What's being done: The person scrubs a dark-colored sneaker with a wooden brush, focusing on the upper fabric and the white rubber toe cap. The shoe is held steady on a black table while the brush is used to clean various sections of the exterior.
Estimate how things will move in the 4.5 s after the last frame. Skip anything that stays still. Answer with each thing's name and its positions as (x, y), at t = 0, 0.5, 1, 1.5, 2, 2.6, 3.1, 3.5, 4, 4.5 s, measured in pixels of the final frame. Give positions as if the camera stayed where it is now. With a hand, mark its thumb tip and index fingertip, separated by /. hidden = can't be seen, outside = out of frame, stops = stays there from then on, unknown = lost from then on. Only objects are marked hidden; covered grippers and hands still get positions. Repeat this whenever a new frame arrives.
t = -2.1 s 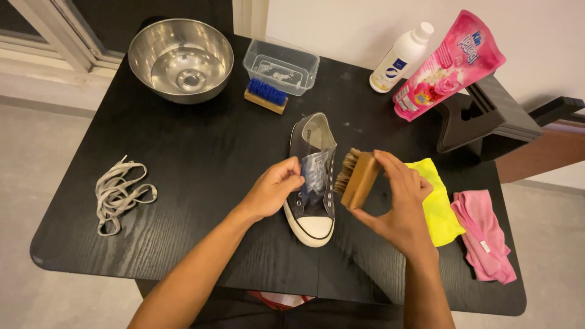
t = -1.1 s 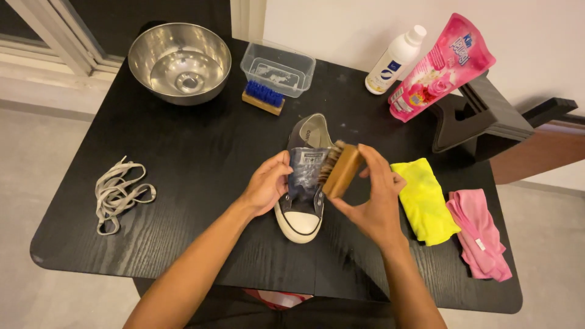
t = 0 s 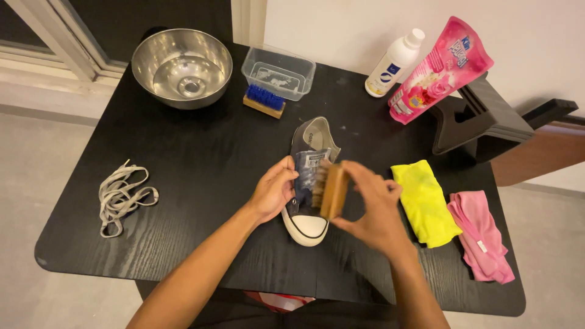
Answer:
wooden brush with brown bristles: (330, 190) (330, 188) (339, 182) (356, 180) (342, 187) (340, 180) (355, 171) (371, 167) (363, 165) (361, 165)
left hand: (298, 173)/(292, 174) (300, 175)/(295, 174) (302, 175)/(296, 174) (303, 177)/(298, 177) stops
right hand: (336, 227)/(342, 165) (330, 219)/(341, 163) (340, 217)/(352, 157) (362, 219)/(364, 151) (354, 225)/(345, 157) (352, 221)/(342, 148) (364, 215)/(362, 142) (372, 204)/(380, 141) (362, 205)/(376, 135) (359, 206)/(377, 137)

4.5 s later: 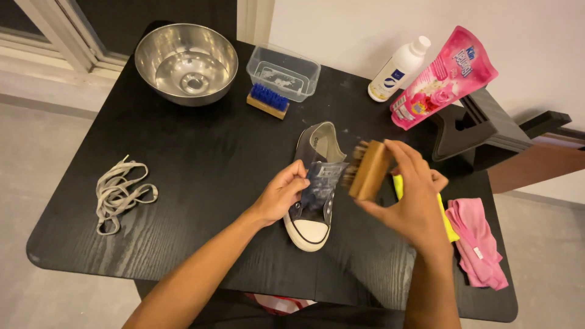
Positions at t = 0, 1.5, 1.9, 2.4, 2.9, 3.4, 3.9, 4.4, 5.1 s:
dark sneaker with white toe cap: (314, 186) (308, 186) (308, 176) stops
wooden brush with brown bristles: (367, 170) (326, 180) (329, 170) (321, 188) (333, 178) (323, 177) (324, 184) (335, 162) (323, 187)
left hand: (308, 180)/(303, 180) (272, 150)/(317, 165) (262, 145)/(311, 151) (268, 153)/(309, 158) (270, 154)/(314, 158) (278, 152)/(306, 157) (269, 148)/(308, 157) (270, 149)/(309, 160) (262, 147)/(304, 155)
right hand: (363, 211)/(384, 142) (330, 209)/(335, 154) (332, 203)/(343, 148) (333, 219)/(322, 166) (339, 208)/(339, 156) (332, 214)/(331, 156) (333, 220)/(330, 159) (334, 196)/(350, 138) (334, 222)/(327, 163)

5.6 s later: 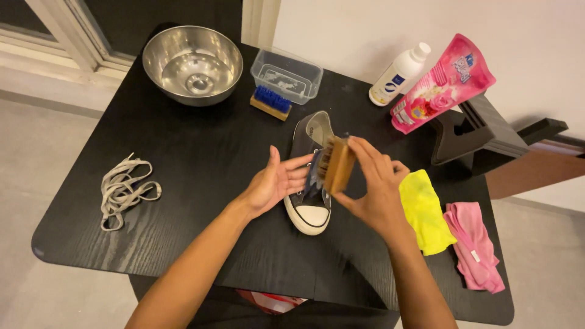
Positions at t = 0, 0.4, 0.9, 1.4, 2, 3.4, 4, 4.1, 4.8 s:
wooden brush with brown bristles: (335, 165) (358, 169) (352, 176) (337, 177) (360, 177) (341, 197) (338, 197) (336, 205) (345, 178)
left hand: (266, 146)/(311, 156) (303, 164)/(308, 156) (303, 173)/(302, 178) (295, 174)/(292, 174) (306, 178)/(300, 178) (302, 177)/(295, 177) stops
right hand: (339, 198)/(348, 141) (356, 206)/(376, 144) (346, 207)/(370, 152) (334, 208)/(356, 152) (351, 206)/(381, 154) (346, 233)/(350, 172) (340, 233)/(347, 172) (340, 243)/(342, 178) (343, 213)/(362, 154)

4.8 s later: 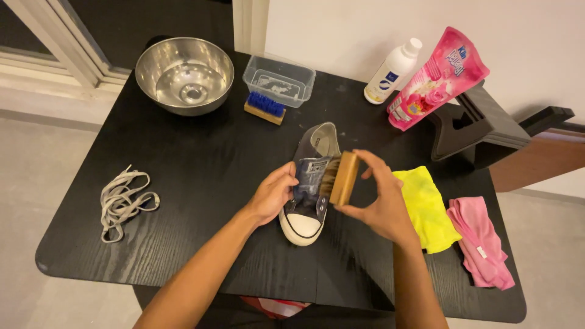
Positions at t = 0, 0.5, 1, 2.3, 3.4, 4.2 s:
dark sneaker with white toe cap: (309, 184) (314, 181) (318, 166) stops
wooden brush with brown bristles: (340, 178) (337, 177) (343, 172) (336, 167) (343, 164) (349, 161)
left hand: (298, 182)/(291, 181) (304, 180)/(301, 181) (311, 159)/(306, 158) (298, 149)/(318, 148) (292, 144)/(323, 146) (310, 156)/(321, 150)
right hand: (340, 214)/(355, 154) (338, 211)/(351, 151) (347, 208)/(350, 148) (334, 193)/(351, 145) (337, 192)/(360, 142) (334, 189)/(372, 143)

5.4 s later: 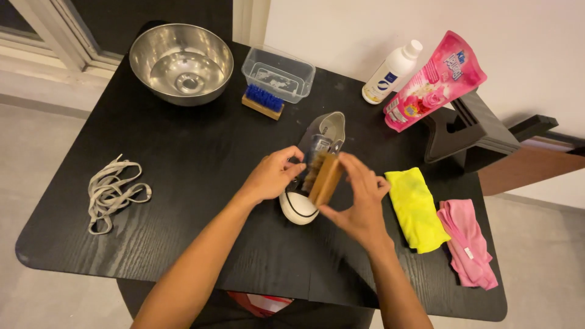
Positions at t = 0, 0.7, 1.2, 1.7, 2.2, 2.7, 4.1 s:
wooden brush with brown bristles: (323, 178) (341, 161) (342, 156) (337, 164) (333, 178) (341, 164) (355, 157)
left hand: (302, 168)/(306, 162) (311, 168)/(310, 165) (311, 169)/(313, 165) (310, 168)/(313, 165) (312, 171)/(317, 166) (310, 171)/(319, 149) (310, 174)/(323, 147)
right hand: (321, 212)/(340, 155) (337, 189)/(357, 137) (336, 185)/(362, 135) (335, 195)/(352, 140) (342, 213)/(339, 153) (342, 196)/(352, 136) (347, 188)/(375, 134)

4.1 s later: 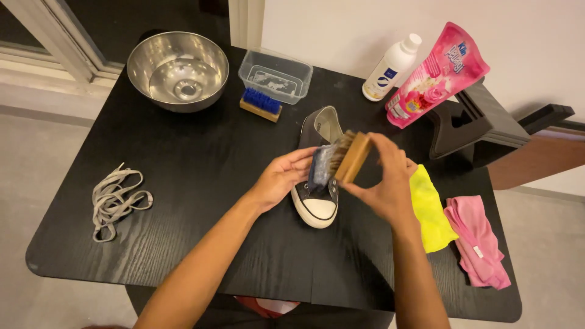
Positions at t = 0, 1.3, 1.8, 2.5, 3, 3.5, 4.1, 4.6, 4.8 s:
wooden brush with brown bristles: (350, 157) (347, 161) (355, 176) (336, 201) (335, 204) (341, 199) (325, 191) (330, 169) (329, 182)
left hand: (306, 176)/(318, 148) (305, 158)/(315, 150) (322, 181)/(309, 184) (321, 170)/(303, 189) (326, 189)/(327, 176) (313, 159)/(304, 183) (304, 159)/(309, 173) stops
right hand: (343, 189)/(368, 133) (343, 192)/(362, 136) (346, 206)/(376, 154) (327, 228)/(358, 183) (326, 229)/(358, 187) (332, 227)/(362, 181) (337, 225)/(329, 167) (333, 203)/(341, 145) (341, 216)/(334, 159)

